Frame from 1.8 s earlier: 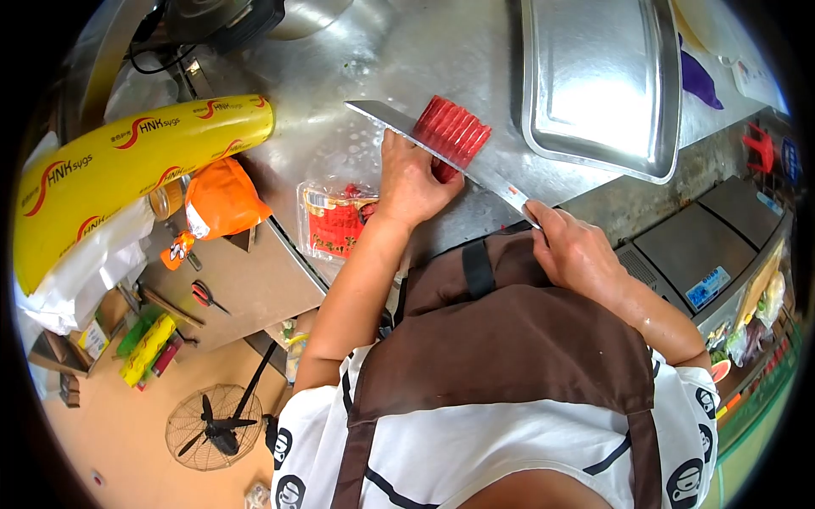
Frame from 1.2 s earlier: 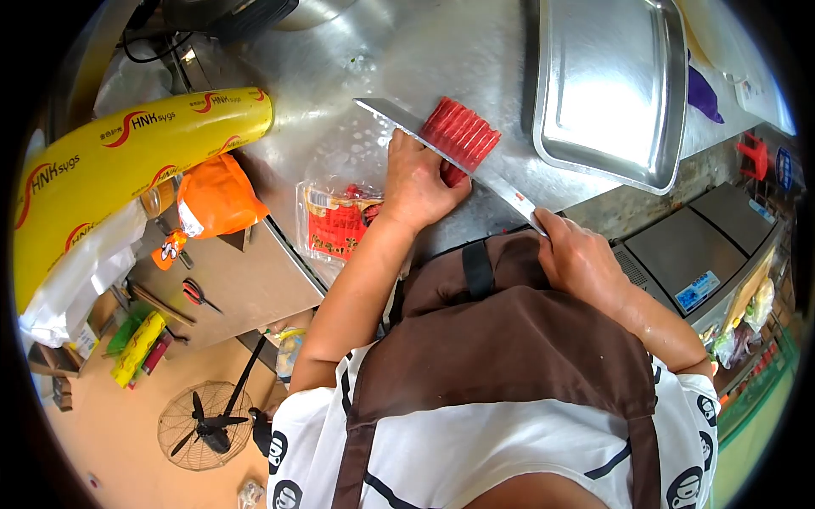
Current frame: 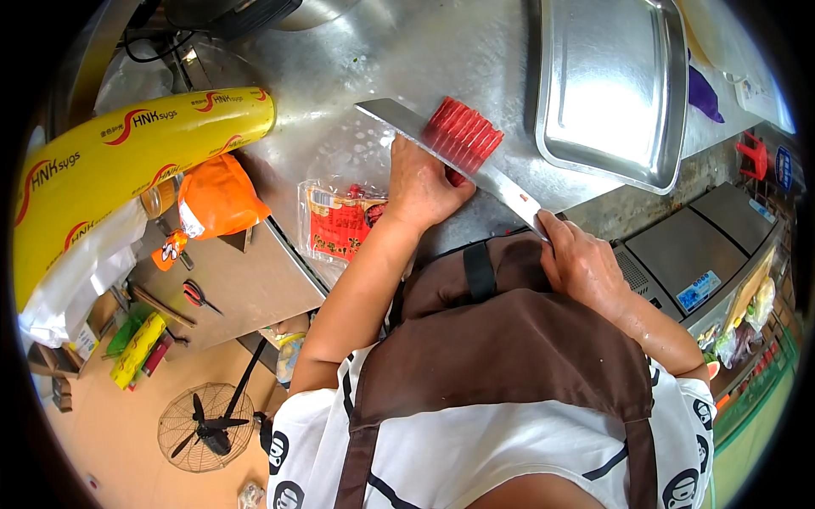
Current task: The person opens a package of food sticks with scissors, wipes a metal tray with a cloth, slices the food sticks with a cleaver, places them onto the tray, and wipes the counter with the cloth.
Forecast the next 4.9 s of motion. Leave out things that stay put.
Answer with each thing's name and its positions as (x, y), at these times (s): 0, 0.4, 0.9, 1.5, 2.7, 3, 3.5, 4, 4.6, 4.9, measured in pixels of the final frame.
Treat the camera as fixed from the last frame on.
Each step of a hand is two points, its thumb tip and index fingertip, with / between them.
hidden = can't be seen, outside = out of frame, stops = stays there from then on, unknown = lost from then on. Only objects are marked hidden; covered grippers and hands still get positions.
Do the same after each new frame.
steel cleaver with wooden handle: (466, 163) (466, 159) (448, 133) (455, 134) (447, 126) (449, 148) (447, 172) (444, 169) (400, 144) (425, 154)
bunch of red food sticks: (461, 139) (461, 137) (464, 137) (454, 134) (444, 138) (433, 151) (440, 148) (439, 147) (438, 139) (439, 139)
left hand: (464, 179)/(466, 148) (464, 176)/(466, 143) (460, 171)/(448, 158) (451, 167)/(439, 151) (454, 177)/(423, 169) (429, 194)/(400, 189) (441, 193)/(417, 180) (441, 191)/(417, 177) (436, 188)/(412, 174) (433, 183)/(409, 171)
right hand: (547, 250)/(545, 216) (549, 243)/(544, 213) (525, 206)/(523, 190) (529, 209)/(527, 192) (514, 190)/(518, 186) (527, 225)/(524, 210) (520, 240)/(521, 231) (515, 238)/(521, 236) (464, 196)/(480, 200) (488, 215)/(503, 220)

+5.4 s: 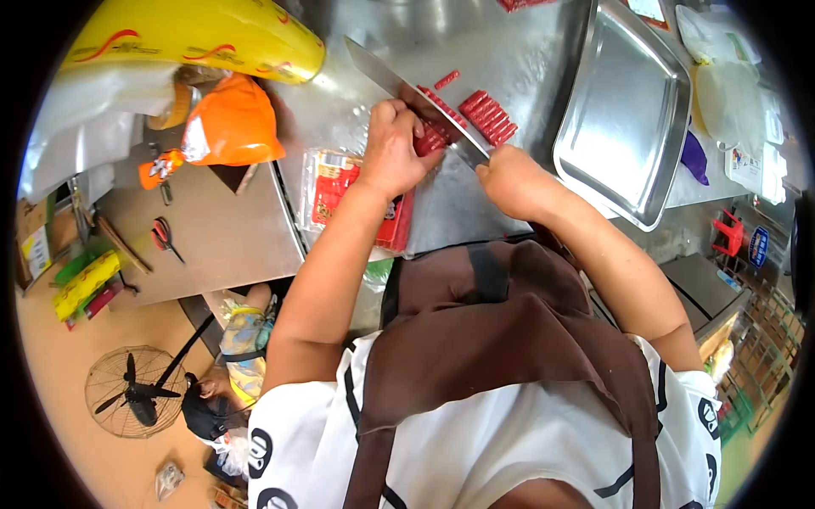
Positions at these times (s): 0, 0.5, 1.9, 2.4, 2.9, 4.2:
steel cleaver with wooden handle: (433, 111) (453, 123) (463, 137) (452, 119) (462, 120) (560, 155)
bunch of red food sticks: (465, 123) (463, 123) (451, 118) (461, 117) (425, 122) (457, 106)
left hand: (433, 151)/(416, 132) (432, 144)/(410, 120) (403, 110)/(416, 97) (445, 154)/(420, 114) (431, 149)/(410, 117) (465, 112)/(438, 65)
right hand: (494, 181)/(492, 188) (504, 186)/(514, 199) (504, 195)/(504, 196) (509, 199)/(511, 203) (491, 176)/(501, 184) (556, 212)/(564, 230)

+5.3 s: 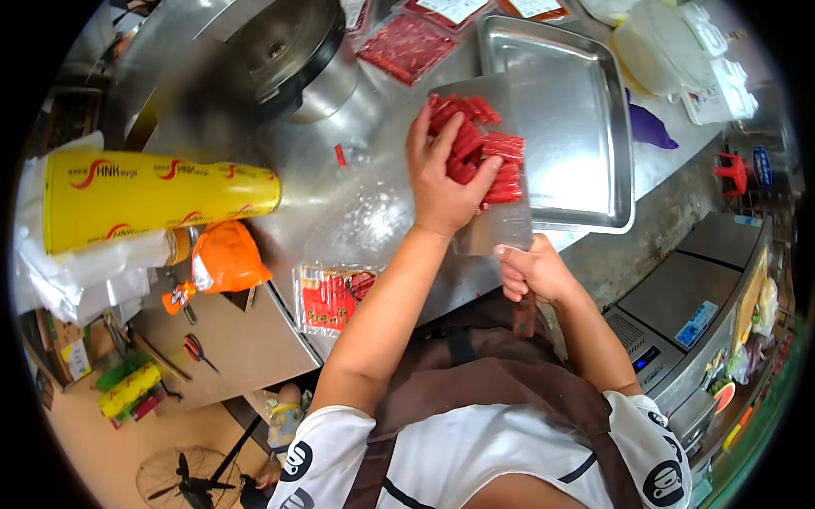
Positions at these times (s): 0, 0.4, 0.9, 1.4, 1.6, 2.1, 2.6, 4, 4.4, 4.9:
steel cleaver with wooden handle: (497, 197) (601, 157) (642, 152) (626, 157) (636, 153) (421, 180) (362, 209) (355, 191) stops
bunch of red food sticks: (476, 150) (558, 119) (542, 133) stops
red and clear plastic food package: (336, 298) (336, 298) (336, 298) (336, 298) (336, 298) (345, 297) (354, 288) (335, 301) (345, 288) (282, 289)
bunch of red food sticks: hidden hidden hidden hidden hidden hidden hidden (331, 310) (346, 289) (362, 270)
small red food stick piece: (340, 155) (340, 155) (388, 138) (453, 119) hidden hidden hidden hidden hidden hidden
left hand: (490, 159)/(461, 116) (590, 149)/(592, 115) (381, 130)/(367, 105) (466, 128)/(455, 114) (496, 188)/(475, 153) (319, 324)/(304, 334) (336, 321)/(331, 325) (297, 318)/(291, 315) (298, 300)/(293, 302) (255, 316)/(255, 317)
right hand: (497, 250)/(510, 262) (597, 213)/(597, 221) (640, 228)/(633, 222) (629, 229)/(627, 235) (632, 230)/(630, 219) (504, 230)/(479, 177) (398, 223)/(372, 188) (355, 316)/(323, 292) (376, 307)/(362, 298) (375, 289)/(359, 264)

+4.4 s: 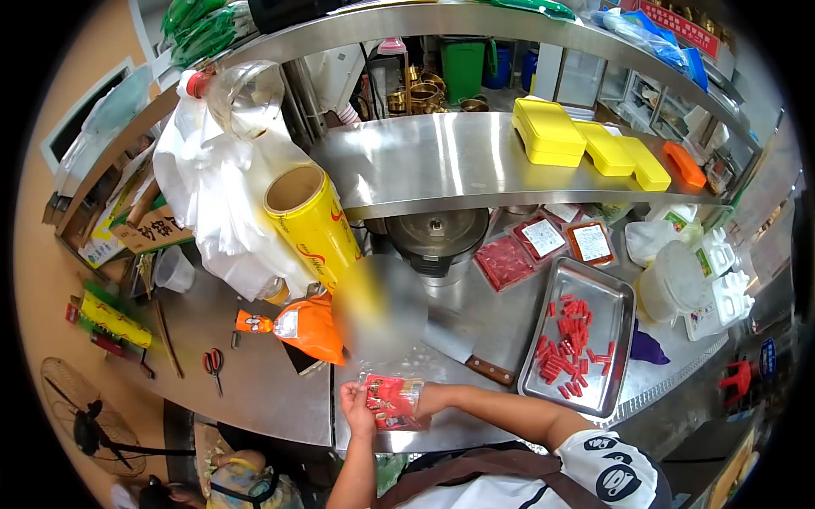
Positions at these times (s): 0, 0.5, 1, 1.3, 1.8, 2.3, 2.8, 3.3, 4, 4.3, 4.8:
red and clear plastic food package: (391, 401) (338, 377) (333, 403) (314, 418) (319, 453) (367, 465) stops
bunch of red food sticks: (395, 401) (422, 390) (430, 386) (434, 385) (432, 381) (445, 370) (421, 383) (403, 393) (438, 371) (435, 372) (434, 380)
small bunch of red food sticks: hidden hidden (420, 394) (423, 392) (423, 389) (432, 383) (409, 394) (390, 399) (366, 377) stops
left hand: (363, 388)/(358, 387) (313, 380)/(310, 380) (420, 400)/(406, 394) (385, 418)/(354, 402) (336, 468)/(319, 458) (383, 465)/(368, 467) (331, 468)/(322, 464) (403, 395)/(400, 385) (427, 383)/(403, 360) (443, 389)/(421, 364) (434, 403)/(418, 375)
right hand: (410, 422)/(401, 413) (428, 405)/(420, 387) (434, 394)/(437, 384) (434, 392)/(438, 384) (434, 389)/(439, 378) (451, 379)/(453, 362) (425, 391)/(427, 377) (407, 399)/(411, 388) (429, 389)/(445, 374) (444, 399)/(452, 379) (457, 370)/(451, 353)

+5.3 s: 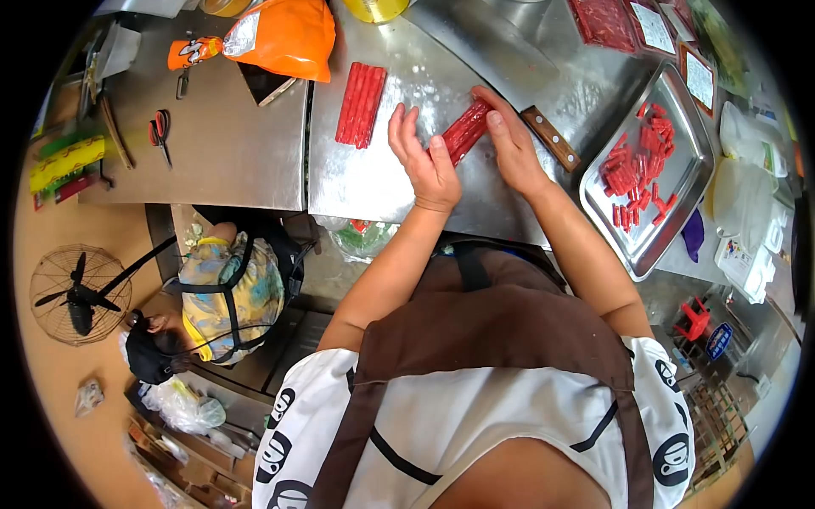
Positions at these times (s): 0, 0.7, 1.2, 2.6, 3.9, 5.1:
steel cleaver with wooden handle: (484, 57) (493, 56) (496, 98) (492, 152) (518, 136) (509, 140)
left hand: (441, 137)/(414, 110) (458, 169)/(439, 131) (425, 155)/(391, 126) (466, 156)/(460, 151) (467, 160)/(452, 145) (464, 163)/(463, 137)
right hand: (488, 116)/(479, 92) (534, 132)/(536, 88) (525, 170)/(527, 163) (542, 241)/(540, 214) (558, 225)/(559, 202) (550, 230)/(553, 206)

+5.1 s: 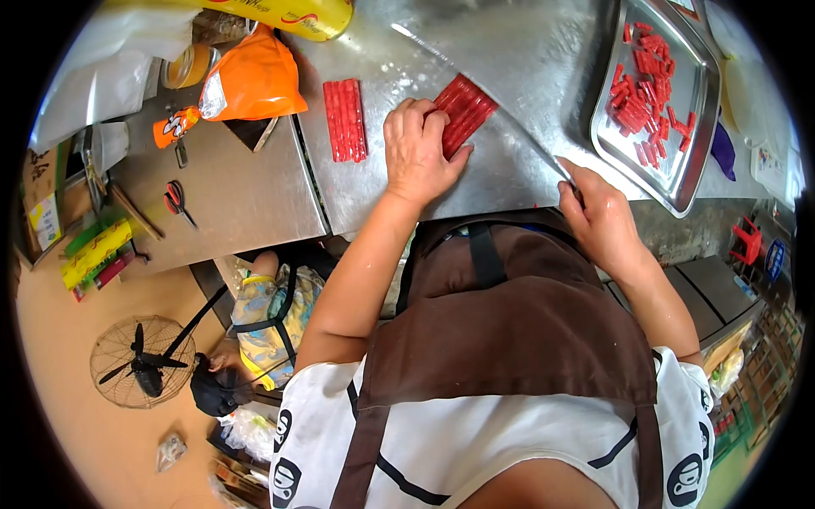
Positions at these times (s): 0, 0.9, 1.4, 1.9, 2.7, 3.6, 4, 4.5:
steel cleaver with wooden handle: (497, 107) (472, 129) (465, 124) (458, 108) (449, 101) (453, 112) (456, 129) (455, 134)
left hand: (460, 145)/(448, 119) (462, 138)/(462, 103) (458, 138)/(451, 117) (456, 136)/(445, 123) (458, 135)/(447, 124) (448, 158)/(421, 139) (455, 152)/(441, 134) (452, 149)/(440, 134)
right hand: (564, 190)/(560, 163) (550, 210)/(546, 181) (543, 203)/(544, 184) (522, 174)/(534, 179) (507, 165)/(517, 169) (527, 191)/(531, 182) (527, 204)/(533, 196) (529, 208)/(533, 196)

